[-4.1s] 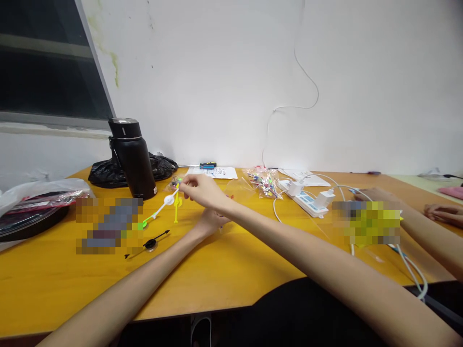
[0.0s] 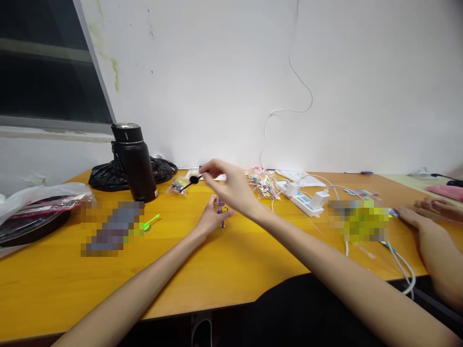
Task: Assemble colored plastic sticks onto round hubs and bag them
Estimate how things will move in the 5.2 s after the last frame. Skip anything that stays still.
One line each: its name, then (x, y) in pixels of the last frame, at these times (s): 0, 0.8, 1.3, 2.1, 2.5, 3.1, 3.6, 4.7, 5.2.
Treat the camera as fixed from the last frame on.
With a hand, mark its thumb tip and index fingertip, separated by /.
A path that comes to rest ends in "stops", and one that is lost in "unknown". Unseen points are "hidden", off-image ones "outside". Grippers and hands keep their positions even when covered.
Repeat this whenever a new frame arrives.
clear plastic bag with colored sticks: (223, 208) (227, 200) (227, 200) (229, 200) (223, 213) (227, 202) (229, 202) (231, 199) (237, 210)
white and yellow hub stick pair: (225, 208) (229, 203) (230, 203) (230, 203) (231, 203) (231, 204) (231, 206) (234, 202) (239, 212)
black stick with round hub: (194, 179) (222, 204) (222, 204) (222, 204) (223, 207) (223, 205) (224, 205) (228, 204) (236, 215)
green stick with round hub: (145, 227) (145, 227) (145, 227) (152, 226) (183, 175) (244, 178) (231, 197) (235, 194) (234, 205)
right hand: (207, 175)/(201, 177) (240, 175)/(232, 174) (161, 223)/(151, 219) (154, 233)/(162, 233) (199, 171)/(199, 179) (257, 164)/(256, 174) (240, 178)/(236, 182) (242, 185)/(239, 188) (241, 191)/(239, 194)

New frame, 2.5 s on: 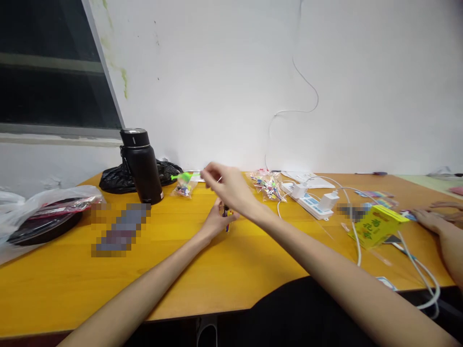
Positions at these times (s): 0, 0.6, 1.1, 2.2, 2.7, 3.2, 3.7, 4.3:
clear plastic bag with colored sticks: (227, 215) (231, 204) (233, 204) (234, 201) (240, 211) (241, 214) (237, 208) (233, 211)
white and yellow hub stick pair: (235, 205) (235, 206) (235, 208) (238, 204) (243, 213) (243, 216) (240, 211) (234, 208)
black stick with round hub: (226, 209) (227, 207) (227, 207) (231, 206) (240, 217) (241, 221) (239, 216) (232, 213)
green stick with round hub: (186, 177) (248, 180) (235, 199) (239, 196) (239, 206) (239, 212) (233, 214) (225, 203)
left hand: (238, 209)/(232, 200) (240, 214)/(232, 203) (241, 214)/(232, 203) (240, 212)/(229, 202) (248, 230)/(249, 217) (250, 234)/(248, 219) (247, 224)/(244, 208) (235, 200)/(231, 198)
right hand: (202, 173)/(202, 181) (260, 165)/(260, 175) (244, 179)/(239, 184) (246, 186)/(243, 189) (244, 193)/(242, 196) (245, 197)/(240, 197) (246, 195)/(246, 195) (243, 188)/(242, 179)

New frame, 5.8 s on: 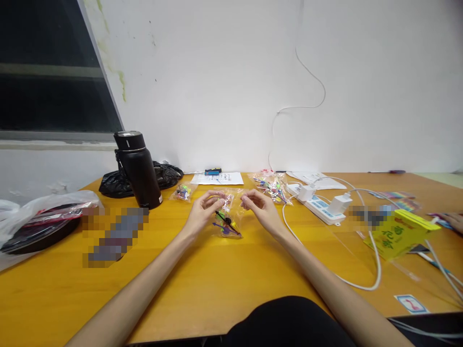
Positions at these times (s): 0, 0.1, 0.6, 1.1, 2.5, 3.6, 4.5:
clear plastic bag with colored sticks: (229, 216) (229, 216) (231, 223) (233, 219) (250, 193) stops
green stick with round hub: (223, 223) (223, 224) (223, 233) (225, 227) hidden hidden hidden
small clear plastic bag: (183, 193) (183, 193) (183, 193) (183, 193) (183, 193) (188, 192) (221, 215)
left hand: (226, 200)/(225, 197) (225, 199)/(225, 195) (225, 199)/(223, 196) (228, 202)/(226, 196) (222, 204)/(220, 203) (198, 195)/(195, 185) (219, 230)/(219, 202)
right hand: (244, 197)/(243, 201) (244, 197)/(243, 201) (245, 197)/(243, 198) (240, 203)/(239, 207) (257, 199)/(261, 187) (244, 209)/(238, 209) (236, 213)/(235, 206)

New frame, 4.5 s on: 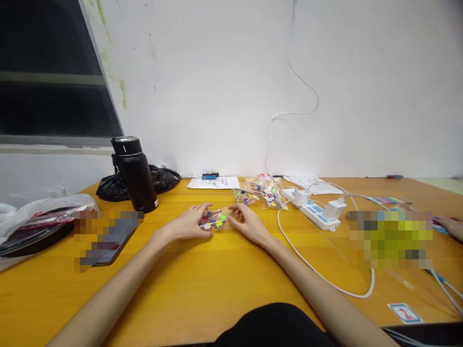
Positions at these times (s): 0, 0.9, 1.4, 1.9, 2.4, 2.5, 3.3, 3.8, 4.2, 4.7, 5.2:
small clear plastic bag: (215, 220) (215, 213) (212, 214) (210, 209) (212, 212) (211, 212) (207, 204) (198, 197) (196, 196) (210, 205) (212, 209)
green stick with round hub: (221, 220) (223, 209) (223, 214) (224, 214) (224, 219) (225, 219) (233, 202) (242, 197) (239, 209) (230, 223) (230, 223)
blue stick with round hub: hidden hidden hidden hidden hidden hidden hidden (234, 198) (230, 215) (232, 242) (232, 242)
yellow stick with round hub: hidden hidden hidden hidden hidden hidden (222, 208) (220, 208) (219, 208) (217, 209) (223, 217)
black stick with round hub: hidden hidden hidden hidden hidden hidden hidden hidden hidden (210, 203) (218, 212)
left hand: (212, 234)/(213, 207) (209, 221)/(215, 198) (209, 219)/(213, 197) (213, 215)/(207, 190) (214, 219)/(210, 192) (214, 221)/(210, 191) (197, 202)/(196, 186) (187, 195)/(184, 183) (186, 195)/(183, 183) (197, 204)/(196, 185) (202, 208)/(203, 188)
right hand: (229, 217)/(229, 210) (234, 209)/(231, 209) (228, 221)/(221, 205) (229, 216)/(225, 210) (225, 227)/(221, 213) (225, 225)/(223, 215) (238, 204)/(235, 199) (244, 198)/(243, 196) (240, 209)/(238, 209) (239, 205)/(235, 204) (229, 217)/(227, 214)

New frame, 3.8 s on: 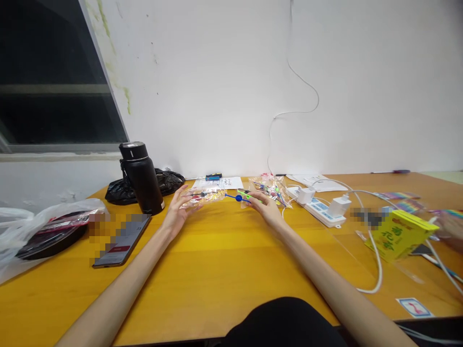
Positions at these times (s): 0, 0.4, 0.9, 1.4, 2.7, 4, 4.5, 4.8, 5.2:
small clear plastic bag: (203, 198) (202, 197) (216, 205) (218, 209) (214, 204) (214, 202) (205, 199) (204, 200) (201, 199)
green stick with round hub: (246, 197) (244, 208) (236, 222) stops
blue stick with round hub: (239, 198) (236, 215) (237, 240) stops
yellow stick with round hub: (224, 208) (223, 208) (222, 208) (228, 217) (240, 234) stops
black stick with round hub: hidden hidden (215, 203) (223, 212) (233, 233) stops
red and white hub stick pair: hidden hidden (207, 208) (213, 210) (211, 206) (237, 199) (240, 208) (243, 213) (246, 219)
left hand: (192, 197)/(189, 185) (192, 197)/(188, 185) (203, 205)/(201, 186) (208, 208)/(208, 189) (202, 206)/(201, 184) (203, 206)/(199, 183) (194, 197)/(190, 183) (192, 194)/(185, 182) (191, 195)/(186, 187)
right hand: (248, 198)/(247, 196) (245, 209)/(243, 209) (244, 204)/(240, 204) (235, 217)/(232, 214) (246, 205)/(239, 205) (248, 198)/(249, 197) (247, 206)/(248, 207) (248, 206)/(250, 208) (249, 207)/(251, 211)

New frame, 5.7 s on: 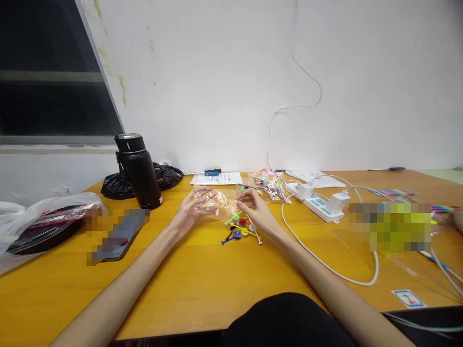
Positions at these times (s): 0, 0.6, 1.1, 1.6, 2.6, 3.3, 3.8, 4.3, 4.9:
small clear plastic bag: (217, 203) (221, 206) (219, 205) (222, 206) (232, 199) (234, 200) (232, 199) (225, 201) (199, 187)
left hand: (206, 198)/(209, 189) (210, 202)/(212, 191) (211, 200)/(214, 192) (208, 196)/(211, 195) (214, 214)/(216, 190) (216, 219)/(217, 188) (214, 218)/(215, 184) (215, 217)/(211, 186) (193, 198)/(185, 178)
right hand: (239, 202)/(241, 199) (241, 200)/(239, 196) (238, 203)/(235, 204) (239, 205)/(233, 198) (248, 200)/(243, 187) (251, 200)/(246, 185) (249, 197)/(247, 184) (245, 201)/(241, 187) (253, 195)/(247, 185)

